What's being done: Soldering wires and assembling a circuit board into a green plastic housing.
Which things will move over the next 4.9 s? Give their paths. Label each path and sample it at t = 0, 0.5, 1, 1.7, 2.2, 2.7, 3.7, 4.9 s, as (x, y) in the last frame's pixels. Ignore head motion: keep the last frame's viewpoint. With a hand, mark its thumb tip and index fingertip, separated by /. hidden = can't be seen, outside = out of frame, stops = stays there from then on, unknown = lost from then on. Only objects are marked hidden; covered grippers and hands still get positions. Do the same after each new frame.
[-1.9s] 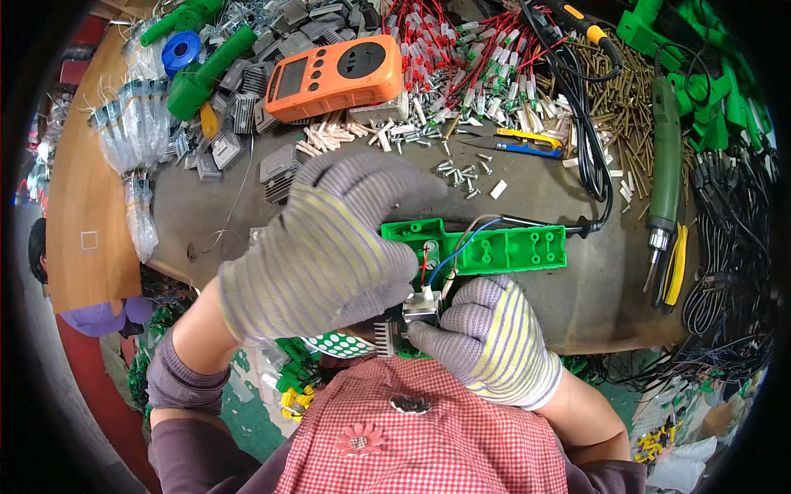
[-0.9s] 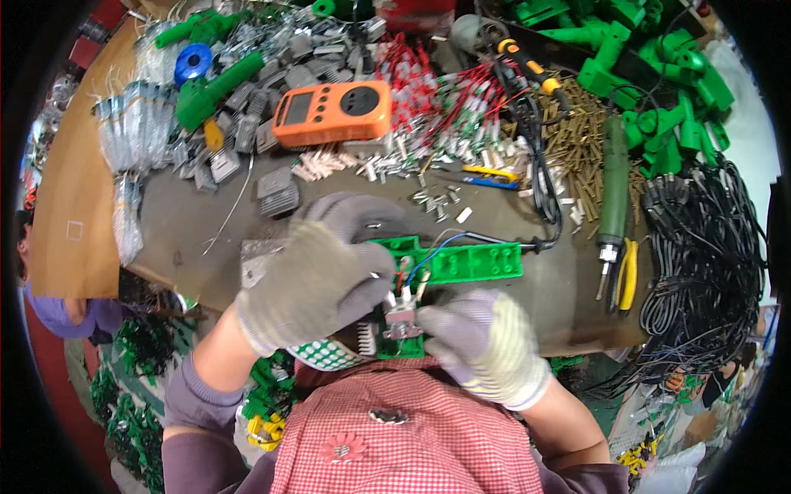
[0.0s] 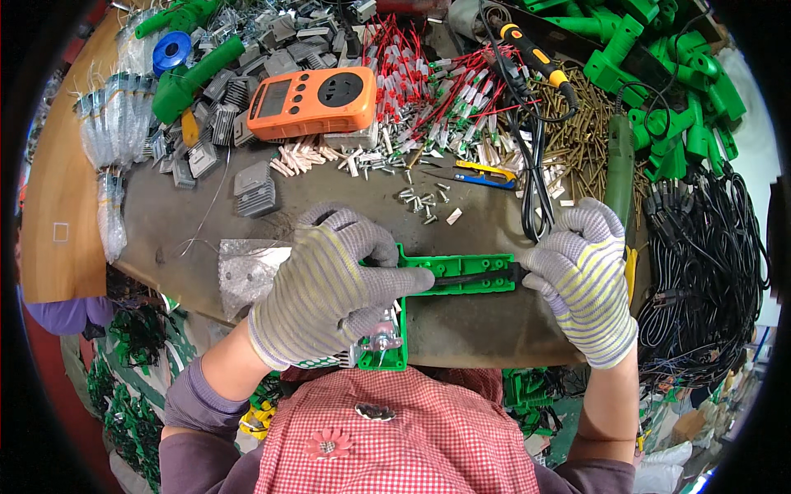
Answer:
green housing base with wrapped heating plate: (414, 268) (423, 269) (385, 268) stops
left hand: (396, 316)/(419, 284) (392, 319)/(434, 283) (355, 350)/(373, 332) (377, 359)/(388, 325) (383, 362)/(387, 326) (381, 363)/(389, 331) (366, 377)/(364, 357) (362, 378)/(354, 341)
right hand: (529, 284)/(533, 261) (525, 291)/(523, 263) (437, 297)/(430, 267) (419, 323)/(412, 298) (415, 308)/(413, 259) (415, 341)/(407, 318) (403, 352)/(388, 321) (389, 350)/(375, 300)

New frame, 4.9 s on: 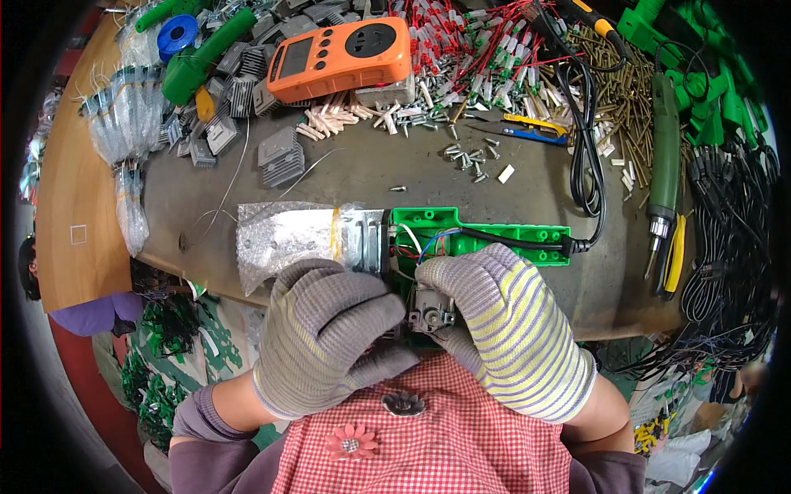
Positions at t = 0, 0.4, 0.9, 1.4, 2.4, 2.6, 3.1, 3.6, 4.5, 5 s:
wired metal thermostat switch: (431, 309) (433, 324) (443, 312) hidden hidden hidden (409, 346) (378, 372) (413, 341) (431, 317)
left hand: (411, 358)/(404, 317) (419, 322)/(404, 304) (424, 353)/(421, 304) (415, 346)/(422, 298) (418, 360)/(425, 305) (412, 362)/(417, 309) (393, 367)/(398, 322) (360, 380)/(380, 338) (387, 362)/(410, 317) (404, 348)/(411, 302)
right hand: (441, 326)/(428, 269) (439, 323)/(421, 265) (448, 336)/(422, 252) (416, 246)/(416, 222) (424, 273)/(426, 262) (413, 273)/(419, 254) (558, 285)/(559, 251) (568, 334)/(575, 320) (545, 352)/(546, 335) (489, 295)/(481, 265)

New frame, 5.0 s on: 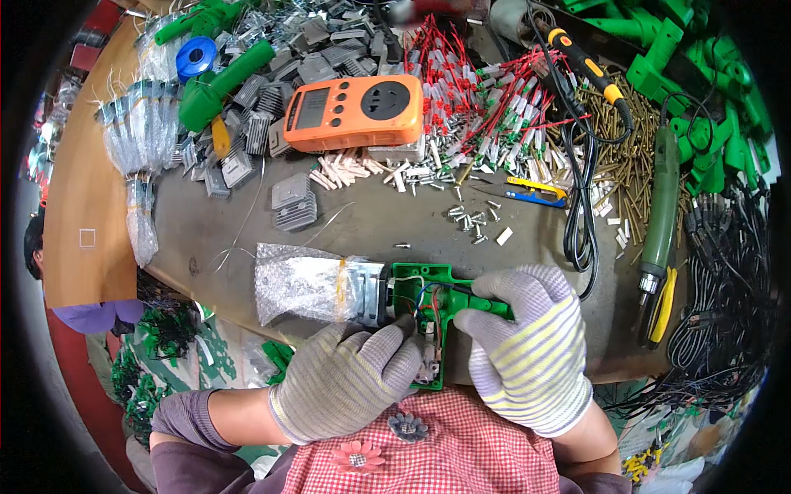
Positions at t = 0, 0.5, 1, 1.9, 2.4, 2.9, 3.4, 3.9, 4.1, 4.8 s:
green housing base with wrapped heating plate: (433, 296) (433, 296) (433, 296) (433, 296) (433, 296) (289, 277) (285, 281) (385, 316) (387, 321) (353, 323)
green housing cover half: hidden hidden hidden (677, 312) (466, 311) (442, 309) (438, 306) (445, 310) (437, 308) (437, 320)
left hand: (399, 385)/(408, 346) (389, 388)/(403, 340) (406, 385)/(412, 339) (415, 383)/(423, 343) (382, 389)/(370, 323) (400, 369)/(414, 250) (401, 359)/(403, 240) (394, 375)/(405, 255) (400, 403)/(418, 262) (497, 312)/(502, 186)
right hand: (479, 348)/(474, 322) (414, 334)/(419, 302) (741, 148)/(730, 122) (628, 332)/(618, 254) (469, 308)/(488, 262) (407, 338)/(428, 252) (418, 332)/(426, 249) (463, 353)/(486, 282) (554, 350)/(561, 327) (471, 289)/(479, 268)

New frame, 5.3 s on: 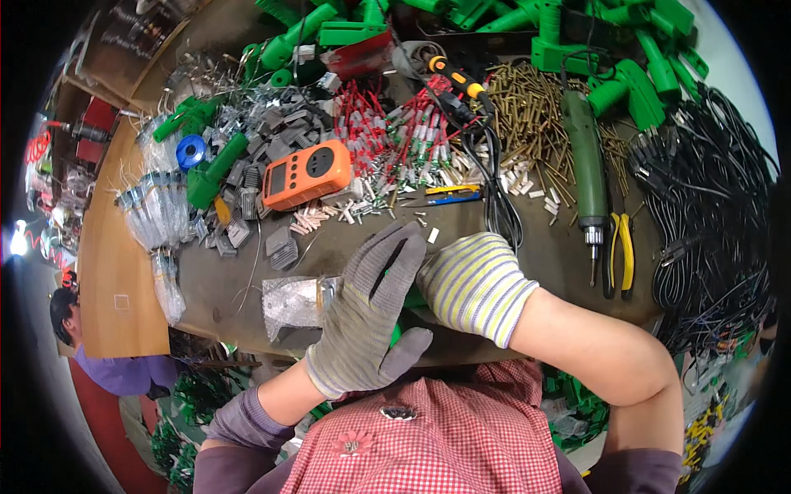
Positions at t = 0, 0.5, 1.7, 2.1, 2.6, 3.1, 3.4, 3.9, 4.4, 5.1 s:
left hand: (422, 331)/(410, 242) (346, 223)/(356, 215) (361, 267)/(366, 249) (361, 260)/(369, 248) (370, 277)/(378, 267) (381, 236)/(386, 220) (382, 234)/(389, 222) (354, 372)/(352, 358) (376, 392)/(373, 376) (393, 201)/(387, 197)
right hand: (429, 286)/(436, 279) (428, 223)/(424, 211) (439, 242)/(448, 239) (459, 271)/(457, 256) (421, 237)/(414, 230) (433, 228)/(408, 200) (416, 355)/(400, 324) (402, 386)/(384, 359) (430, 245)/(416, 232) (479, 290)/(465, 280)

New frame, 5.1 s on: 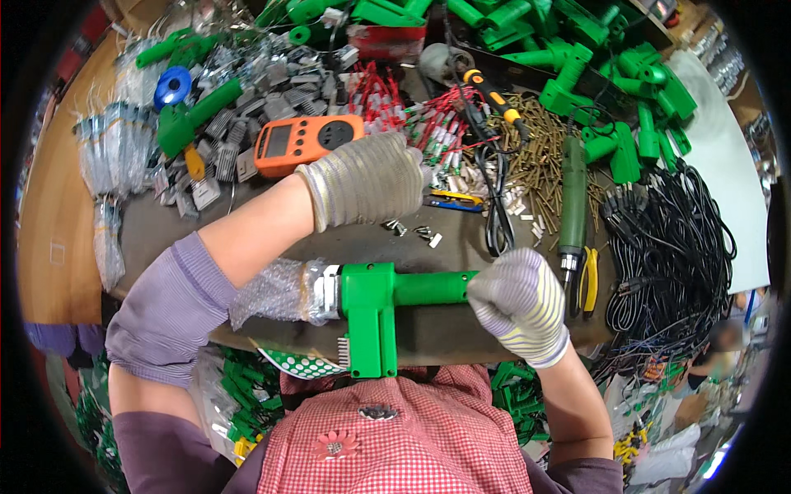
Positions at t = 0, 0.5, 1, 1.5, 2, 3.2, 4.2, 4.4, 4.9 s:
green housing base with wrapped heating plate: (326, 291) (326, 291) (326, 291) (326, 291) (317, 283) (331, 287) (359, 272) (358, 267) (373, 262)
green housing cover half: (377, 303) (377, 303) (377, 303) (377, 303) (454, 291) (463, 289) (381, 257) (375, 252) (389, 248)
green electric screwdriver: (572, 204) (572, 204) (572, 204) (572, 204) (575, 188) (608, 266) (499, 413) (478, 439) (420, 467)
left hand: (392, 195)/(387, 190) (388, 207)/(380, 199) (404, 255)/(407, 249) (421, 281)/(437, 266) (453, 307)/(439, 277) (447, 309)/(433, 286) (464, 246)/(451, 241) (462, 239)/(453, 237) (475, 235)/(465, 230)
right hand: (475, 298)/(471, 287) (516, 260)/(508, 242) (497, 260)/(496, 246) (414, 332)/(408, 317) (564, 205)/(591, 181) (533, 292)/(543, 210) (479, 422)/(468, 311) (479, 475)/(487, 332) (407, 467)/(408, 371)

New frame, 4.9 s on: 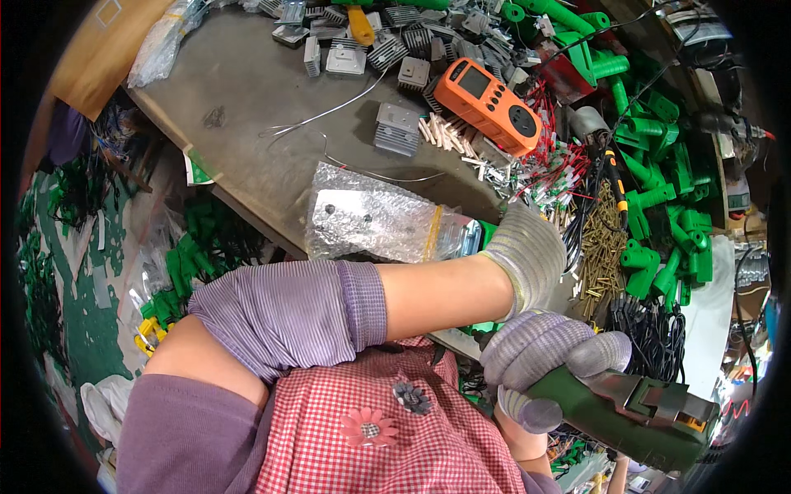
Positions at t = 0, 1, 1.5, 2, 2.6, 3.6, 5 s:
green housing base with wrapped heating plate: (460, 236) (446, 294) (439, 292) (432, 265) (426, 285) (433, 286) (432, 276)
green housing cover half: (487, 235) (475, 307) (476, 305) (470, 307) (464, 308) (471, 308) (460, 305)
green electric screwdriver: (618, 414) (651, 279) (667, 284) (611, 349) (572, 351) (559, 350) (589, 307)
yellow-handled pliers: (622, 333) (622, 333) (622, 333) (622, 333) (622, 333) (622, 333) (605, 358)
left hand: (543, 265)/(534, 256) (419, 324)/(462, 256) (422, 324)/(462, 249) (544, 311)/(598, 248) (389, 312)/(464, 251) (409, 313)/(473, 267) (386, 290)/(435, 236)
right hand: (530, 439)/(574, 350) (602, 329)/(605, 245) (688, 321)/(649, 197) (653, 380)/(652, 349) (618, 367)/(615, 336) (623, 365)/(603, 350) (607, 362)/(627, 345)

